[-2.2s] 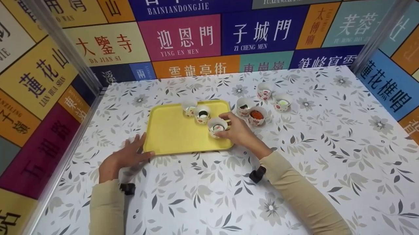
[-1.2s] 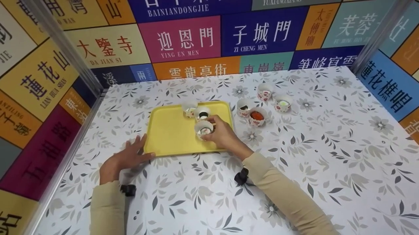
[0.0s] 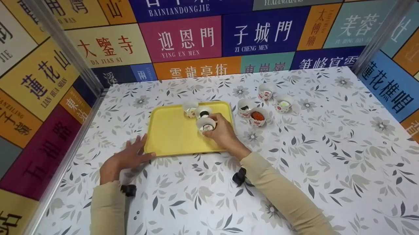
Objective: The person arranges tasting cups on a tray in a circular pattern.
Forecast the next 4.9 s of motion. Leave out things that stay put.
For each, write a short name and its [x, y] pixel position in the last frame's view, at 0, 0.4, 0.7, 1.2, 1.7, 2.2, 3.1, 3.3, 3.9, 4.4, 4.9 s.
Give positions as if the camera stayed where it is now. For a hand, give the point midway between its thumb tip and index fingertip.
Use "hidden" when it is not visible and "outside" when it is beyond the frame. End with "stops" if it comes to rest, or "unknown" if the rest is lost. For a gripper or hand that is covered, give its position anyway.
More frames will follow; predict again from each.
right hand: [210, 122] [211, 122] [214, 120] [229, 110] [244, 106] [255, 104] [261, 105] [259, 107] [259, 111] [261, 111] [256, 113]

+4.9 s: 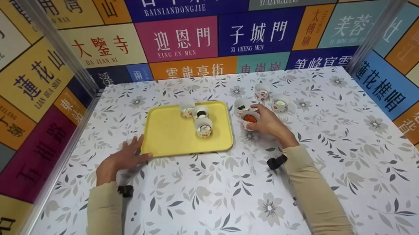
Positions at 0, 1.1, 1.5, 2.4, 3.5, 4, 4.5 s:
paper cup with orange roe: [251, 120] [228, 127] [223, 131] [196, 140] [190, 139] stops
right hand: [253, 113] [230, 122] [225, 127] [199, 137] [194, 135] [195, 131] [208, 127]

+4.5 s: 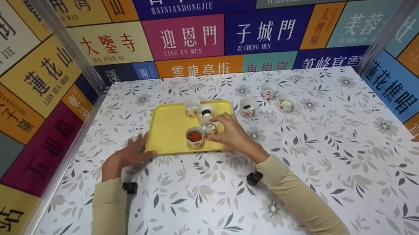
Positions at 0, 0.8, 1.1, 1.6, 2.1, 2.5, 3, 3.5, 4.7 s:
right hand: [212, 126] [239, 107] [244, 100] [254, 94] [253, 98] [253, 100] [253, 102] [253, 102] [246, 98]

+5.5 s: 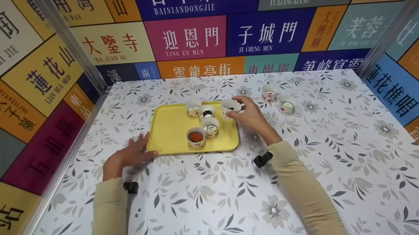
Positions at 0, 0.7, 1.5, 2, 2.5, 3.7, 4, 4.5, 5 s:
paper cup with seaweed-wrapped sushi: [230, 109] [209, 112] [186, 121] [181, 119] [179, 125] [180, 131] stops
right hand: [233, 102] [212, 106] [187, 115] [183, 113] [181, 120] [183, 121] [189, 113] [205, 106] [223, 103]

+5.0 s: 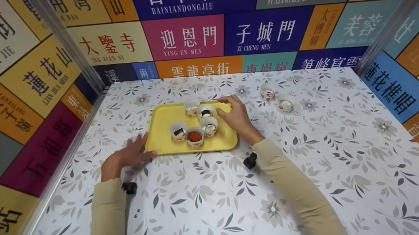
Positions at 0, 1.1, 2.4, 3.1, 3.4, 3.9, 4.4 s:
paper cup with pale green sushi: [285, 104] [285, 104] [285, 104] [286, 103] [286, 103] [283, 102] [273, 99]
right hand: [221, 102] [252, 101] [291, 90] [290, 95] [291, 97] [289, 94] [277, 92]

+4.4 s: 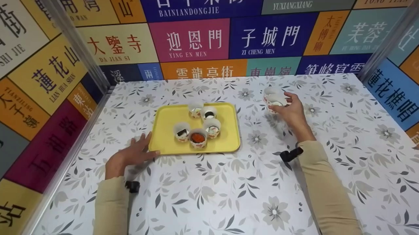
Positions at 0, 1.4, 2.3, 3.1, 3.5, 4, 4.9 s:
paper cup with pale green sushi: [277, 103] [230, 111] [197, 106] [179, 110] [175, 112] [174, 119] [174, 120]
right hand: [281, 96] [233, 106] [199, 100] [182, 106] [178, 107] [178, 112] [195, 98]

